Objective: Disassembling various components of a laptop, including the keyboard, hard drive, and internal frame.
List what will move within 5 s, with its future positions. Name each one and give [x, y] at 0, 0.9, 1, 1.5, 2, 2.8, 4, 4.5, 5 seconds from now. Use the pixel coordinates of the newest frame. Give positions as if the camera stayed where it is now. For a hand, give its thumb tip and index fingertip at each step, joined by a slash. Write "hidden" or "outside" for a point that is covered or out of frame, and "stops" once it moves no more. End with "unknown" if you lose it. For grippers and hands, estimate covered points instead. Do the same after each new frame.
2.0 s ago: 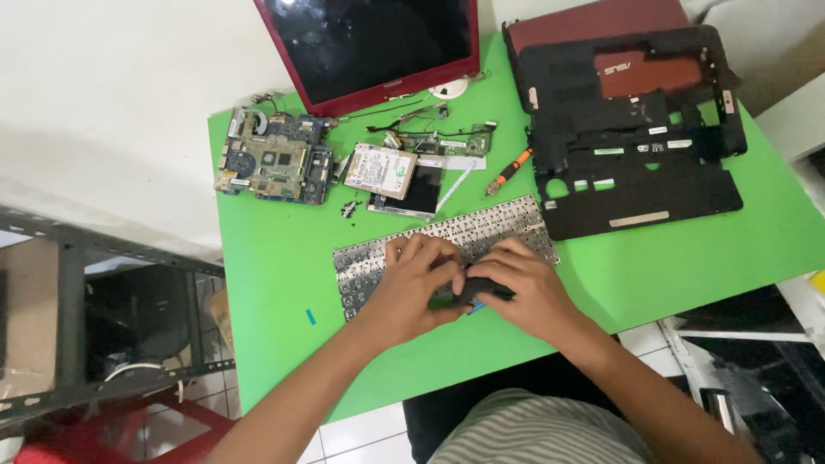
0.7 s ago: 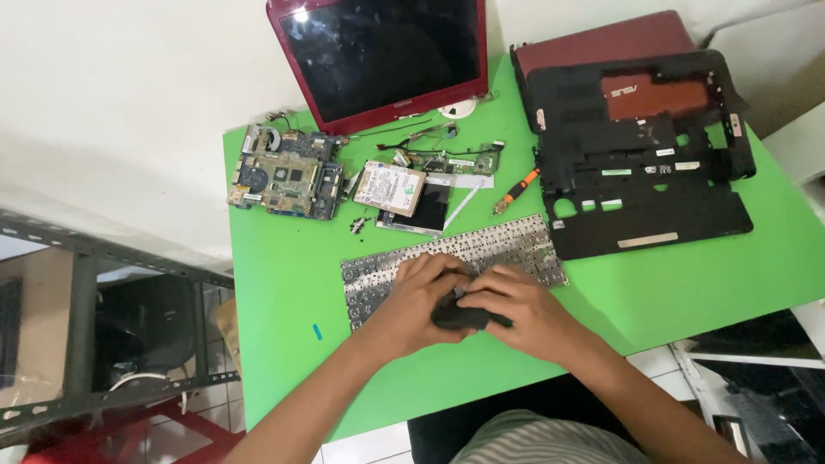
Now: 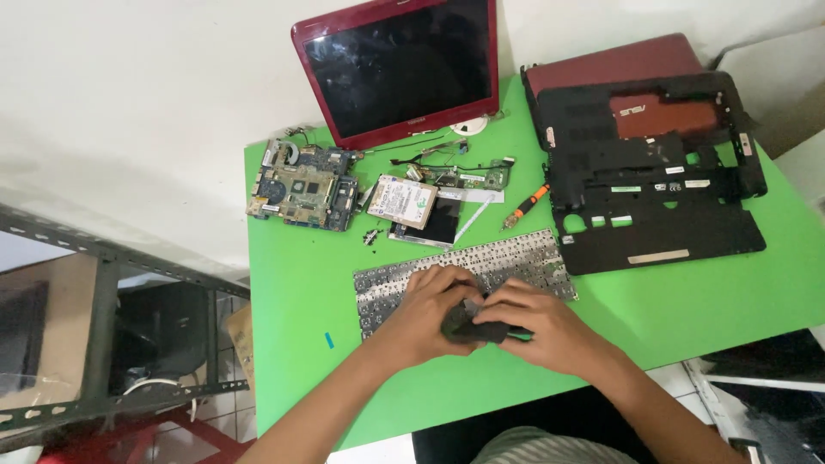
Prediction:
black laptop keyboard: [464, 277] [464, 277] [465, 279] [465, 277] [463, 278] [458, 278] [415, 247] [300, 243] [206, 238]
black cloth: [474, 327] [479, 325] [478, 338] [475, 331] [547, 278] [533, 286] [568, 254] [500, 275] [519, 269]
left hand: [476, 350]/[475, 306] [480, 360]/[480, 304] [481, 359]/[480, 306] [479, 353]/[473, 304] [474, 302]/[464, 303] [453, 334]/[436, 242] [362, 243]/[371, 227] [223, 262]/[205, 241] [230, 254]/[201, 234]
right hand: [491, 333]/[477, 324] [491, 333]/[476, 313] [492, 349]/[480, 336] [494, 334]/[478, 328] [534, 284]/[532, 267] [524, 292]/[519, 276] [560, 265]/[572, 239] [499, 331]/[501, 253] [513, 298]/[505, 279]

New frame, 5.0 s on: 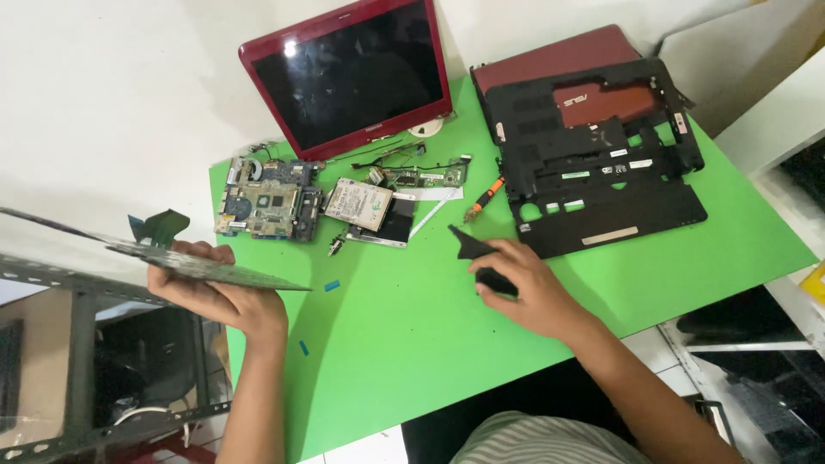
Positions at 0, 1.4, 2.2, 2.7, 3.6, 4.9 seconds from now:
black laptop keyboard: [168, 258] [534, 70] [525, 75] stops
black cloth: [483, 262] [501, 234] [501, 234] [501, 234] [501, 234] [424, 182]
orange and black screwdriver: [485, 198] [485, 198] [485, 198] [466, 195] [511, 163] [450, 176]
black drive caddy with metal rails: [389, 223] [389, 223] [389, 223] [389, 223] [389, 223] [384, 189]
thin white ribbon cable: [427, 217] [427, 217] [427, 217] [433, 213] [369, 179] hidden
left hand: [194, 271]/[162, 254] [381, 259]/[357, 210] [348, 229]/[352, 224] [393, 212]/[396, 208] [355, 205]/[351, 206] [390, 207]/[373, 163]
right hand: [480, 291]/[471, 272] [531, 90]/[538, 94] [522, 125]/[510, 122] [467, 199]/[458, 197] [497, 140]/[491, 144] [444, 185]/[442, 176]

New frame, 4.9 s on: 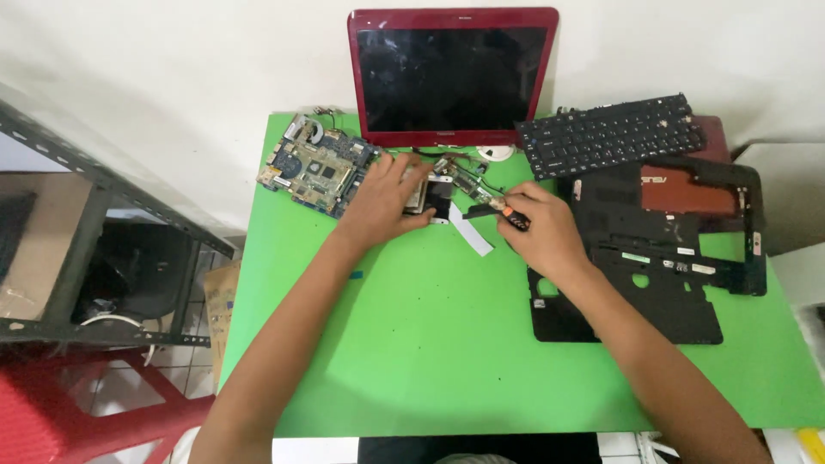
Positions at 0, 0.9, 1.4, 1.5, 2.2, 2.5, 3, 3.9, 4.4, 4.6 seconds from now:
black cloth: [485, 211] [440, 242] [424, 303] [452, 336] [391, 415] [438, 365] [366, 375] [466, 264] [498, 216] [492, 205]
orange and black screwdriver: [508, 213] [461, 244] [448, 309] [465, 312] [426, 408] [452, 391] [393, 346] [472, 248] [527, 203] [514, 201]
hard drive with white label: [407, 188] [393, 184] [393, 183] [392, 184] [392, 184] [390, 185] [390, 187] [396, 191] stops
thin white ribbon cable: hidden hidden hidden hidden hidden hidden hidden hidden [348, 213] [355, 235]
left hand: [435, 218]/[434, 171] [456, 205]/[445, 184] [454, 204]/[447, 184] [453, 204]/[446, 186] [454, 198]/[448, 185] [455, 197]/[447, 185] [446, 194]/[443, 182] [368, 227]/[370, 213] [333, 225]/[335, 222] [345, 243]/[347, 238]
right hand: [497, 218]/[498, 208] [459, 257]/[459, 244] [455, 317]/[455, 316] [467, 326]/[451, 318] [427, 416]/[427, 412] [454, 400]/[460, 398] [390, 358]/[387, 351] [461, 265]/[473, 265] [508, 211]/[520, 191] [496, 210]/[509, 184]

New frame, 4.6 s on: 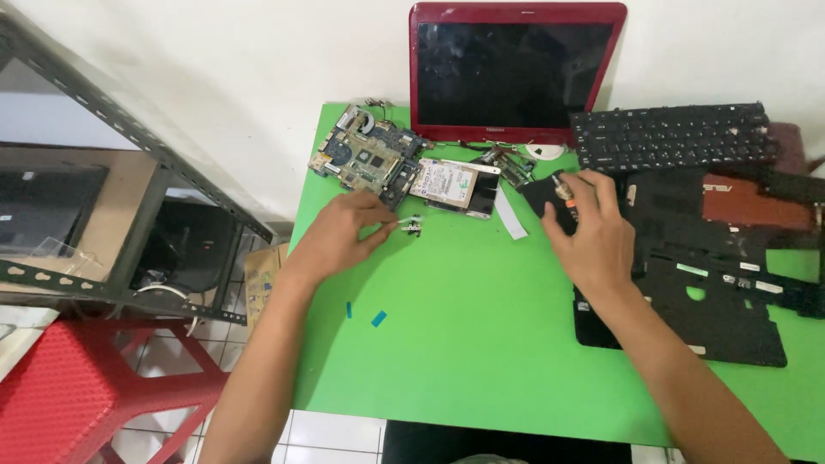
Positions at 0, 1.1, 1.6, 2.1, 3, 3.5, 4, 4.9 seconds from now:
black cloth: [544, 201] [562, 206] stops
orange and black screwdriver: [567, 198] [517, 234] [514, 238] [531, 230] [540, 256] [538, 256] [535, 266] [517, 267]
hard drive with white label: [443, 183] [443, 183] [443, 183] [450, 182] [467, 181] [489, 216] [473, 244] [460, 255]
thin white ribbon cable: [404, 222] [473, 254] [469, 258] [461, 274] stops
left hand: [393, 229]/[396, 225] [407, 236]/[406, 229] [407, 243]/[404, 236] [425, 218]/[442, 169] [470, 217]/[466, 156] [486, 246]/[495, 191] [366, 384]/[359, 349] [374, 351]/[371, 356]
right hand: [549, 206]/[564, 181] [501, 245]/[499, 239] [503, 249]/[499, 238] [509, 234]/[507, 227] [529, 217]/[515, 221] [518, 227]/[521, 225] [510, 241]/[506, 250] [492, 254]/[486, 254]

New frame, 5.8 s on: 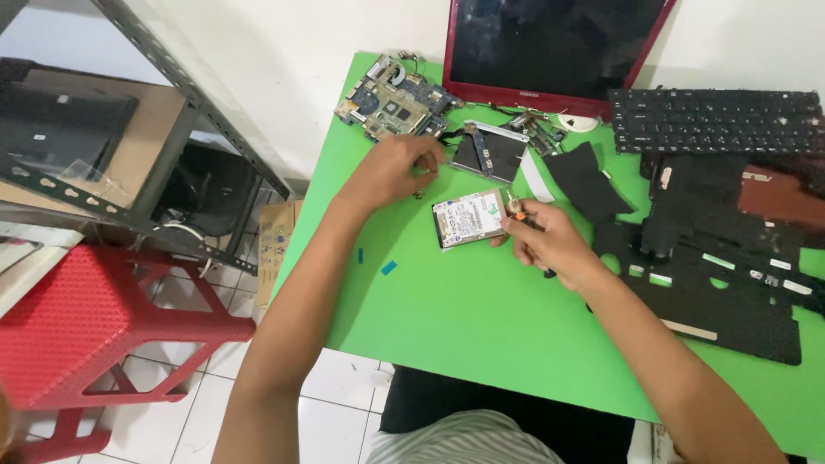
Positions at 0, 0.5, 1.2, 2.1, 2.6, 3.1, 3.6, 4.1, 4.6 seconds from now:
orange and black screwdriver: [526, 227] [480, 261] [479, 271] [567, 219] outside [732, 197] [728, 180] [710, 188] [724, 199]
hard drive with white label: [470, 218] [417, 235] [375, 257] stops
black laptop bottom frame: [744, 232] [744, 232] [744, 232] [744, 232] [753, 226] [731, 220] [747, 205] [742, 212] [731, 236]
left hand: [433, 182]/[438, 167] [399, 153]/[398, 144] [404, 168]/[362, 98] [390, 159]/[381, 107] [399, 145]/[394, 109] [398, 147]/[394, 114] [405, 163]/[392, 116] [395, 158]/[393, 118] [397, 154]/[395, 122]
right hand: [498, 221]/[497, 214] [445, 241]/[445, 240] [456, 278]/[462, 276] [547, 208]/[548, 209] [803, 193]/outside [719, 187]/[730, 190] [684, 182]/[732, 183] [682, 183]/[722, 185] [684, 193]/[726, 199]

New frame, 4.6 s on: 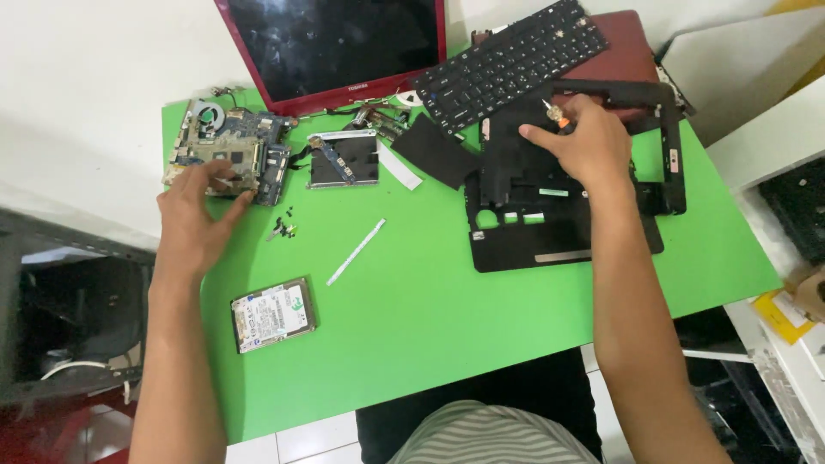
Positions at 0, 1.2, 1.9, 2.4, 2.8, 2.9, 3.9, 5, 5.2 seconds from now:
orange and black screwdriver: [561, 120] [682, 13] hidden hidden hidden hidden hidden [675, 162] [670, 162]
thin white ribbon cable: [356, 251] [356, 251] [356, 251] [356, 251] [356, 251] [356, 251] [356, 251] [262, 222] [246, 217]
black laptop bottom frame: [580, 151] [573, 232] [573, 232] [573, 232] [574, 228] [579, 223] [573, 186] [551, 196] [551, 196]
black laptop palm rest panel: [562, 237] [562, 237] [562, 237] [562, 237] [559, 243] [565, 238] [558, 225] [568, 219] [568, 219]
dark red ASUS laptop lid: [599, 62] [605, 40] [657, 4] [644, 3] [632, 3] [624, 2] hidden [532, 105] [532, 99]
left hand: [250, 199]/[230, 168] [243, 201]/[224, 169] [245, 199]/[227, 171] [440, 280]/[453, 249] [491, 259]/[512, 238] [492, 233]/[512, 223] [540, 250]/[527, 194] [286, 227]/[287, 229] [236, 230]/[237, 226]
right hand: [527, 129]/[564, 118] [631, 32]/[663, 34] outside unknown

